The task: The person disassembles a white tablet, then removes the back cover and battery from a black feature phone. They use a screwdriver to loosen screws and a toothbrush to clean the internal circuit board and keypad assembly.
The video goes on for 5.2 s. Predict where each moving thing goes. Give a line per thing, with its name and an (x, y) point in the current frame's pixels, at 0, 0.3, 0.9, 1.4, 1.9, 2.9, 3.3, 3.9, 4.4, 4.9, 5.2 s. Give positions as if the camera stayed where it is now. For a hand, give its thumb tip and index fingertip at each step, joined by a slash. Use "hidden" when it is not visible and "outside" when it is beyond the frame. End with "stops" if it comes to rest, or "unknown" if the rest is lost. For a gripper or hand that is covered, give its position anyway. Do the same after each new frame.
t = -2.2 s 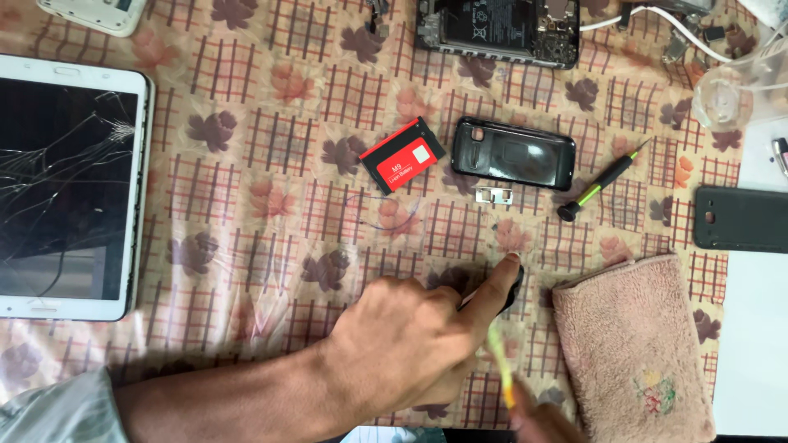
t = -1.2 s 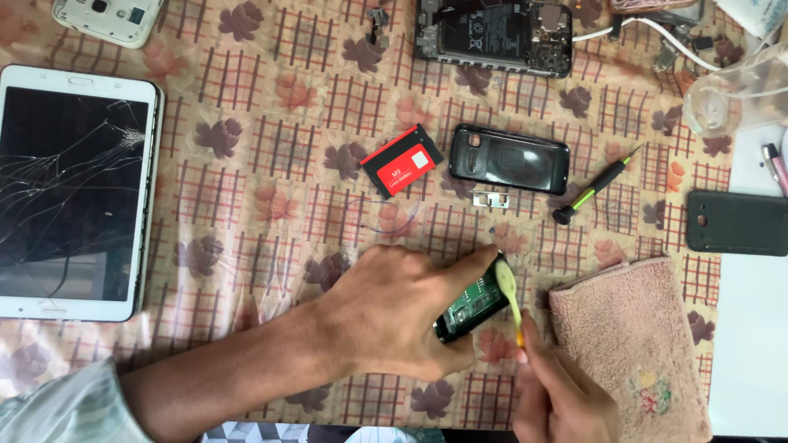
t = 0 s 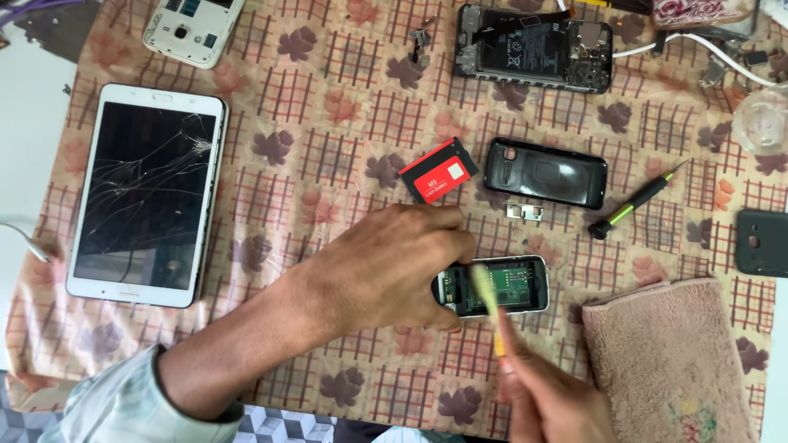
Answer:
yellow and orange toothbrush: (499, 335) (483, 342) (516, 322) (473, 313) (562, 342) (683, 241) stops
black and green screwdriver: (637, 202) (637, 202) (637, 202) (637, 202) (637, 202) (637, 202) (622, 338) (540, 333) (539, 331) (549, 319) (553, 314)
left hand: (442, 320)/(452, 263) (440, 323)/(448, 269) (442, 318)/(455, 251) (433, 301)/(474, 177) (448, 316)/(479, 193) (440, 328)/(475, 232) (440, 326)/(450, 266) (445, 317)/(450, 266) (448, 313)/(451, 264) (445, 316)/(446, 267) (446, 318)/(446, 271)
right hand: (505, 364)/(500, 316) (490, 388)/(482, 326) (495, 368)/(494, 311) (499, 384)/(484, 313) (566, 371)/(562, 336) (654, 225)/(620, 178) (578, 320)/(594, 301) (511, 321)/(506, 301) (508, 322)/(503, 301) (515, 313)/(511, 286) (517, 312)/(511, 282)

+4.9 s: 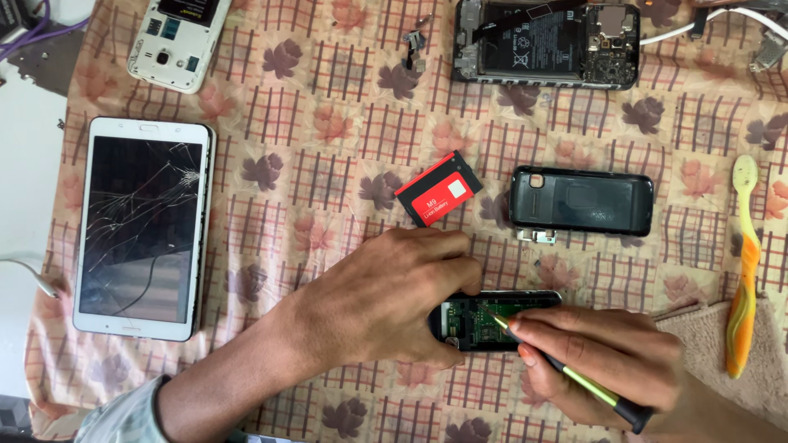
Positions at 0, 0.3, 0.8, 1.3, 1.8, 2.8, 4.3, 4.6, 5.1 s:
black and green screwdriver: (564, 367) (569, 362) (570, 356) (536, 385) (532, 378) (531, 381) (568, 341) (569, 340) (570, 330)
right hand: (528, 351)/(522, 322) (530, 351)/(522, 319) (520, 337)/(513, 313) (518, 378)/(516, 350) (514, 371)/(512, 343) (512, 375)/(507, 348) (533, 334)/(528, 302) (532, 334)/(524, 305) (536, 328)/(528, 299)

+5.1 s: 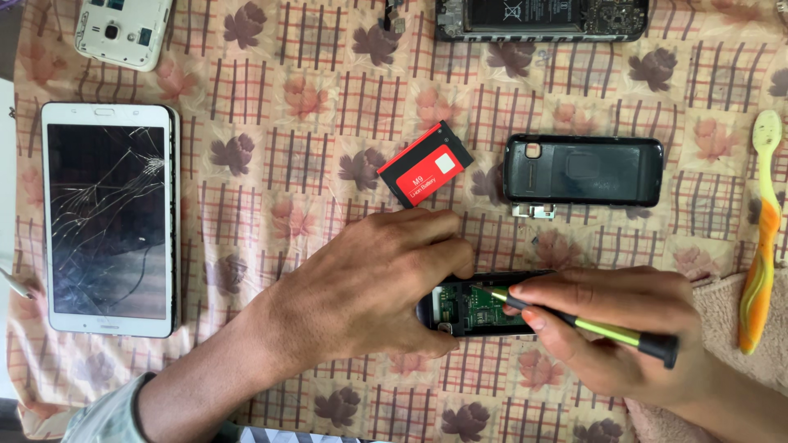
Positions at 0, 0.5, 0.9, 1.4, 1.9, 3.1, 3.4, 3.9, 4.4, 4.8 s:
yellow and orange toothbrush: (767, 229) (767, 229) (767, 229) (767, 229) (767, 229) (764, 248) outside (509, 350) (496, 351) (495, 331)
black and green screwdriver: (574, 321) (585, 314) (577, 311) (579, 316) (662, 309) (554, 380) stops
feature phone body with green circuit board and screen: (488, 305) (489, 306) (489, 307) (491, 305) (496, 305) (491, 336) (490, 333) (495, 328) (503, 331) (504, 322)
left hand: (446, 337)/(449, 280) (445, 337)/(450, 279) (446, 338)/(450, 281) (444, 339)/(451, 280) (437, 336)/(447, 278) (428, 364)/(446, 300) (433, 374)/(446, 302) (436, 360)/(457, 299) (440, 364)/(456, 299) (439, 356)/(455, 296)
right hand: (537, 316)/(529, 285) (540, 312)/(527, 290) (539, 309)/(528, 280) (537, 313)/(527, 283) (623, 291)/(601, 281) (734, 273)/(778, 236) outside (517, 384)/(522, 341) (495, 355)/(498, 332) (489, 357)/(491, 332)

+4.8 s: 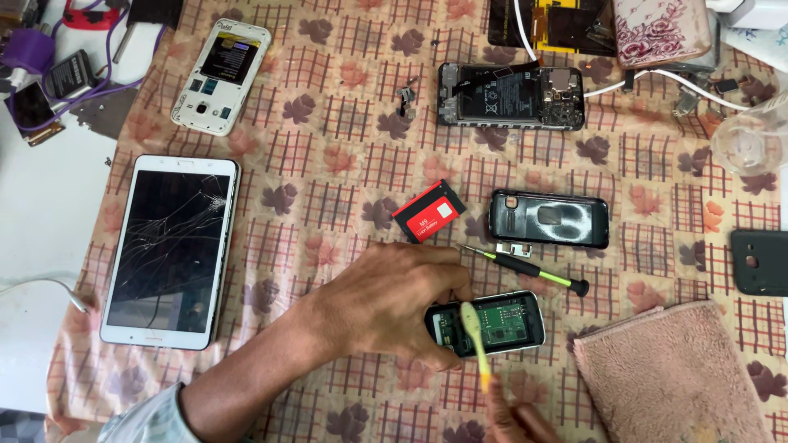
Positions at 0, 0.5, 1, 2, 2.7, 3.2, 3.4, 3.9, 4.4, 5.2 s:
yellow and orange toothbrush: (484, 369) (478, 369) (482, 381) (490, 365) (544, 361) (631, 375) (653, 400) (655, 342) (730, 257) (730, 257)
feature phone body with green circuit board and screen: (488, 325) (487, 322) (488, 321) (486, 319) (488, 322) (503, 316) (508, 317) (514, 322) (516, 334) (511, 344)
left hand: (435, 358)/(447, 306) (435, 357)/(449, 304) (439, 355)/(448, 300) (437, 355)/(447, 300) (439, 354)/(448, 302) (488, 357)/(479, 288) (488, 352)/(483, 292) (487, 356)/(486, 299) (479, 365)/(488, 310) (480, 380)/(485, 312)
right hand: (481, 402)/(480, 372) (481, 403)/(479, 373) (482, 406)/(478, 376) (500, 420)/(491, 388) (551, 425)/(551, 386) (616, 399)/(605, 396) (600, 397)/(613, 394) (640, 373)/(644, 327) (586, 364)/(601, 309) (557, 381)/(573, 320)

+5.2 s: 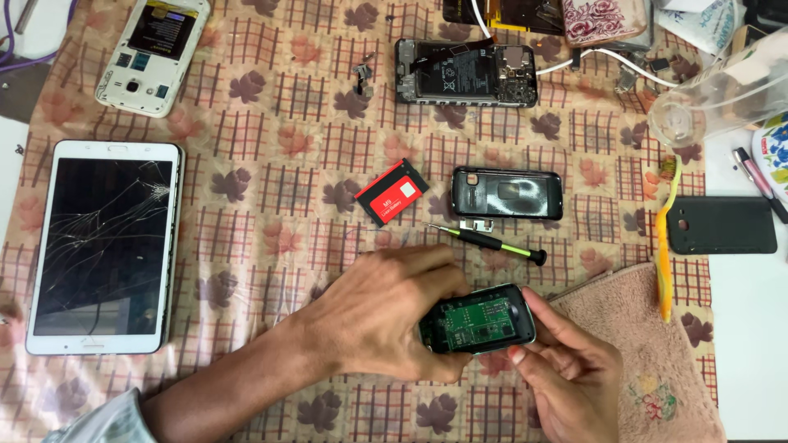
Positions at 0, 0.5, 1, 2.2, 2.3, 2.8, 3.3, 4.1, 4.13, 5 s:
feature phone body with green circuit board and screen: (478, 322) (467, 340) (467, 347) (455, 337) (450, 344) (444, 342) (446, 358) (473, 343) (474, 342) (441, 326)
black inner phone frame: hidden hidden hidden (469, 319) (467, 312) (438, 335) (439, 345) (427, 316) (427, 315) (417, 271)
silver-edged phone front housing: hidden hidden hidden hidden hidden (449, 344) (452, 366) (487, 364) (488, 364) (450, 355)
left hand: (451, 359)/(453, 294) (491, 370)/(488, 289) (497, 367)/(490, 294) (492, 338)/(487, 301) (487, 329)/(484, 312) (481, 309)/(490, 305) (483, 317)/(486, 319) (452, 263)/(463, 295) (452, 263)/(465, 293) (437, 230)/(445, 251)
right hand: (518, 354)/(532, 296) (513, 370)/(517, 322) (513, 377)/(512, 330) (519, 343)/(512, 315) (507, 343)/(507, 310) (405, 405)/(434, 362) (415, 380)/(412, 372) (452, 400)/(471, 377) (454, 401)/(469, 377) (426, 410)/(419, 376)

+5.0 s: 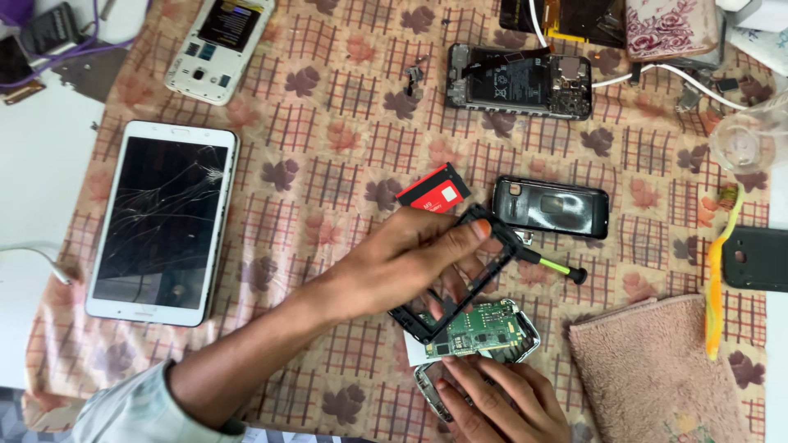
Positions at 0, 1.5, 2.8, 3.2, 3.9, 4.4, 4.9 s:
black and green screwdriver: (537, 258) (537, 258) (537, 258) (537, 258) (519, 260) (573, 272) (572, 333)
feature phone body with green circuit board and screen: (472, 332) (506, 337) (542, 285) (520, 301) (479, 315) stops
black inner phone frame: (456, 274) (420, 244) stops
silver-edged phone front housing: (480, 363) (488, 341) stops
left hand: (481, 236)/(485, 258) (488, 337)/(509, 330) (490, 305)/(509, 243) (500, 340)/(519, 265) (471, 327)/(476, 293) (470, 325)/(489, 297) (467, 320)/(477, 310)
right hand: (449, 415)/(446, 381) (530, 398)/(574, 360) (612, 297)/(616, 269) (582, 313)/(581, 277) (549, 294)/(556, 266) (616, 289)/(599, 271) (573, 326)/(544, 303)

